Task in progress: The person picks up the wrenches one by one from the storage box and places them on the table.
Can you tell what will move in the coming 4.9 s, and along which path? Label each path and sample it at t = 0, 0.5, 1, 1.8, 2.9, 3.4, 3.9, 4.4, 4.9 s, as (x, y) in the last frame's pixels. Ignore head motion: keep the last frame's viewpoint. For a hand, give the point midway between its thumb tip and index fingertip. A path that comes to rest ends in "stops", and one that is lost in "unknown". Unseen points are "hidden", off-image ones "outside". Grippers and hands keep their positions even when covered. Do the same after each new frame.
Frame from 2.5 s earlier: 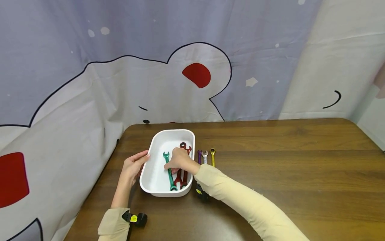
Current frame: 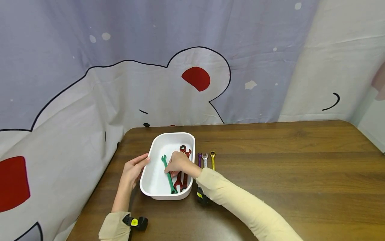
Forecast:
green combination wrench: (169, 174) (168, 174) (167, 170) (164, 165) (167, 165) (169, 165) (172, 164) (175, 163) (180, 162)
right hand: (166, 171) (165, 170) (163, 165) (161, 159) (163, 158) (165, 158) (168, 157) (171, 156) (176, 154)

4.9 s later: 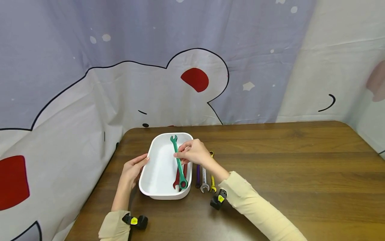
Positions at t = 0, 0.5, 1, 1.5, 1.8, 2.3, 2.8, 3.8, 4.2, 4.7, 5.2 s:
green combination wrench: (179, 161) (183, 160) (187, 161) (192, 161) (195, 162) (203, 162) (209, 164) (216, 168) (219, 171) stops
right hand: (175, 154) (179, 153) (183, 153) (189, 153) (192, 153) (200, 154) (205, 155) (213, 160) (215, 162) stops

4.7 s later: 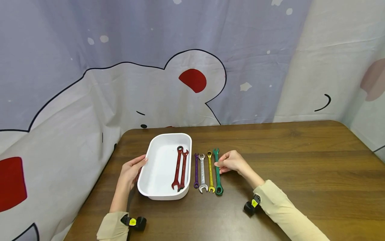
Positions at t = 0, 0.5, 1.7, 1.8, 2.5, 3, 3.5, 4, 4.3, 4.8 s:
right hand: (214, 164) (214, 164) (215, 165) (216, 165) (216, 165) (217, 163) (213, 161) (209, 161) (206, 161) (200, 160)

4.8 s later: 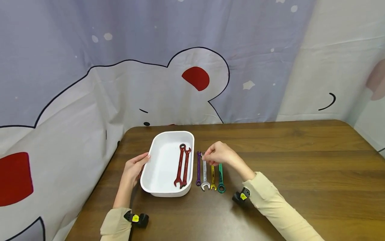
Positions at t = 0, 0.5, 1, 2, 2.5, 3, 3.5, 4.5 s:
right hand: (202, 158) (196, 158) (192, 156) (180, 156) (177, 155) (175, 154) (175, 157) (176, 159)

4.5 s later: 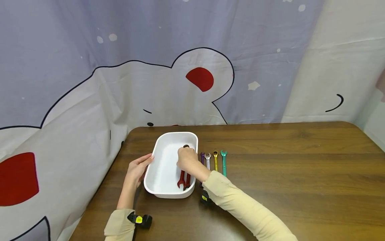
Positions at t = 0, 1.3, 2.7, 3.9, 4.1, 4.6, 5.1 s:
red ratcheting combination wrench: (183, 167) (180, 167) (175, 169) stops
right hand: (179, 160) (179, 159) (174, 167) stops

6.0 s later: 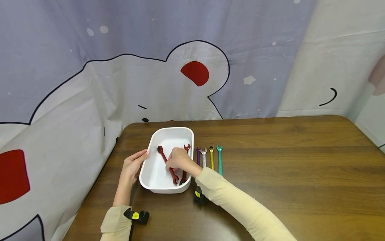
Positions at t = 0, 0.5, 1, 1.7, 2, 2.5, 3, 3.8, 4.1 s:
red ratcheting combination wrench: (168, 165) (166, 162) (165, 161) (162, 161) (162, 162) (164, 162) (169, 160) (180, 156) (184, 155)
right hand: (169, 166) (167, 164) (164, 162) (161, 162) (161, 162) (163, 162) (167, 160) (178, 156) (182, 156)

